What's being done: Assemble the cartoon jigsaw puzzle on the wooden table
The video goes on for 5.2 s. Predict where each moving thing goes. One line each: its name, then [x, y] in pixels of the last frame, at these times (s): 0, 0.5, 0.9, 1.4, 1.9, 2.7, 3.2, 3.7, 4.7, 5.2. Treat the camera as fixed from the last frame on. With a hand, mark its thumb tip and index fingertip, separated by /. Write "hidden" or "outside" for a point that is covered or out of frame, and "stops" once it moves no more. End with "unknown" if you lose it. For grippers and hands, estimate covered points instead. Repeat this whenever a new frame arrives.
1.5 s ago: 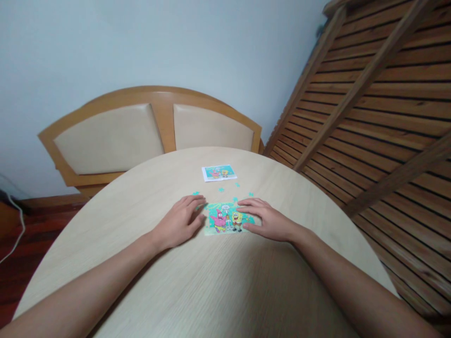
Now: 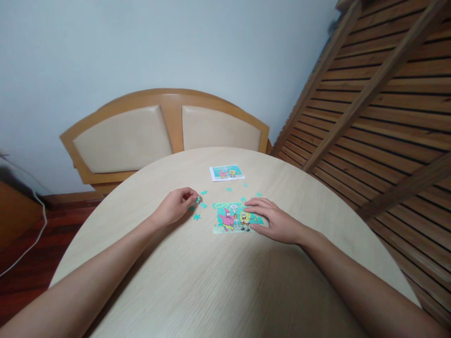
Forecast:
partly assembled cartoon jigsaw puzzle: [236, 219] [236, 219] [236, 219] [236, 219] [236, 220] [236, 223] [239, 230] stops
turquoise puzzle piece: [199, 199] [213, 215] [215, 215] [212, 211] [218, 212] stops
left hand: [198, 197]/[199, 200] [213, 210]/[211, 216] [216, 216]/[218, 218] [212, 209]/[216, 210] [217, 213]/[220, 212] [231, 253]/[240, 234] [232, 265]/[244, 246] [231, 266]/[244, 246] [201, 217]/[204, 213] [194, 218]/[199, 218]
right hand: [250, 227]/[242, 212] [243, 244]/[229, 220] [243, 244]/[229, 221] [242, 241]/[232, 217] [239, 231]/[232, 218] [250, 206]/[248, 204] [249, 210]/[246, 210] [249, 212]/[246, 213] [252, 209]/[248, 205] [255, 207]/[250, 199]

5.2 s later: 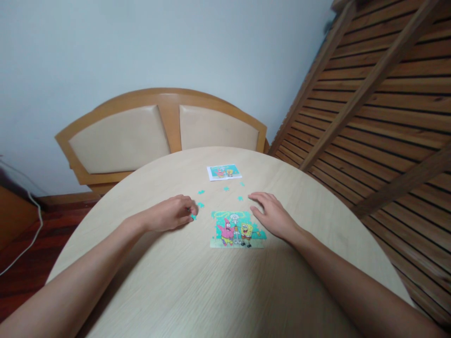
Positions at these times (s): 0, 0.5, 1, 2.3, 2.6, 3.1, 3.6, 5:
turquoise puzzle piece: [194, 217] [200, 219] [213, 228] stops
turquoise puzzle piece: hidden hidden hidden hidden hidden [190, 206] [193, 210] [206, 214]
left hand: [191, 217]/[196, 217] [199, 216]/[202, 221] [217, 224]/[217, 230] [217, 229]/[219, 228] [198, 205]/[199, 202] [187, 207]/[190, 204] [192, 210]/[194, 209] [208, 210]/[208, 214]
right hand: [252, 206]/[247, 198] [233, 245]/[223, 223] [234, 245]/[224, 228] stops

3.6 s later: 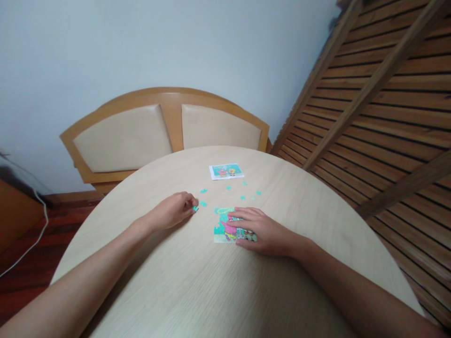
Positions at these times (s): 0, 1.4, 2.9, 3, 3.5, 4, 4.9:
turquoise puzzle piece: [195, 209] [208, 213] [216, 219] stops
left hand: [194, 210]/[196, 208] [210, 210]/[211, 213] [218, 218]/[216, 222] [218, 217]/[219, 220] [219, 221]/[220, 222] [218, 220]/[221, 220] [216, 222]/[218, 222]

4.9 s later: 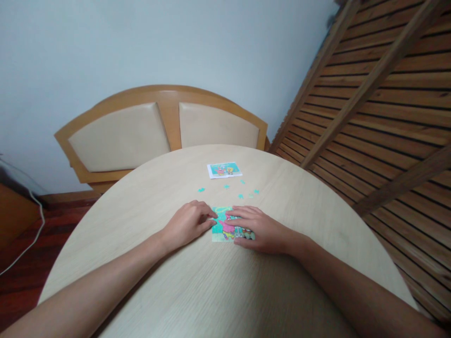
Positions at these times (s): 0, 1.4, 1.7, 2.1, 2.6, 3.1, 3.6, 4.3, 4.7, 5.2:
turquoise puzzle piece: hidden [202, 217] [201, 217] [204, 218] [212, 216] [214, 215] [214, 215] [215, 213] hidden hidden
left hand: [214, 221]/[216, 221] [199, 217]/[206, 217] [199, 219]/[199, 215] [200, 219]/[202, 218] [211, 213]/[210, 217] [212, 217]/[212, 221] [211, 216]/[213, 219] [211, 227]/[216, 225] [213, 226]/[212, 222] [220, 242]/[231, 220]

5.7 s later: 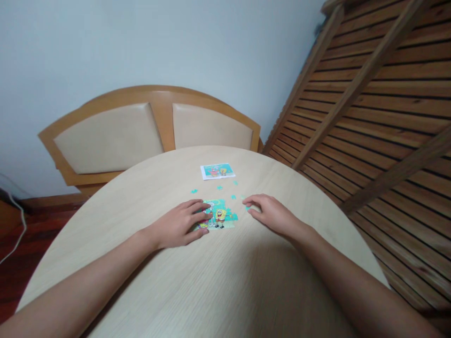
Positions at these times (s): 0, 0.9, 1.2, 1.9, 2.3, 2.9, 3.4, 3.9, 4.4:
turquoise puzzle piece: [248, 205] [247, 211] [247, 213] [247, 213] [247, 213] [247, 213] [247, 212] [245, 213] [242, 211]
pale green puzzle piece: [243, 202] [242, 213] [241, 220] [234, 221] [232, 221] [236, 228] stops
right hand: [250, 210]/[242, 204] [242, 213]/[240, 211] [243, 222]/[241, 217] [237, 221]/[235, 218] [235, 222]/[236, 220] [254, 211]/[248, 208] [250, 213]/[247, 212] [248, 215]/[247, 212] [245, 212]/[243, 210]

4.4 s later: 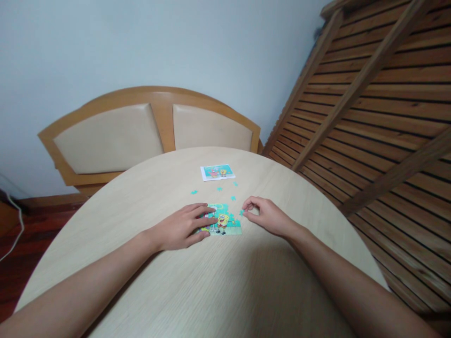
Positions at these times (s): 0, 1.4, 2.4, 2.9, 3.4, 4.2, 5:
left hand: [208, 235]/[220, 223] [208, 235]/[220, 223] [209, 234]/[220, 222] [209, 234]/[219, 223] [208, 234]/[220, 222] [202, 206]/[208, 200] [190, 199]/[191, 199]
right hand: [245, 213]/[243, 211] [239, 214]/[237, 215] [238, 216]/[233, 217] [237, 216]/[232, 216] [242, 210]/[232, 202] [240, 208]/[233, 198] [237, 218]/[228, 210]

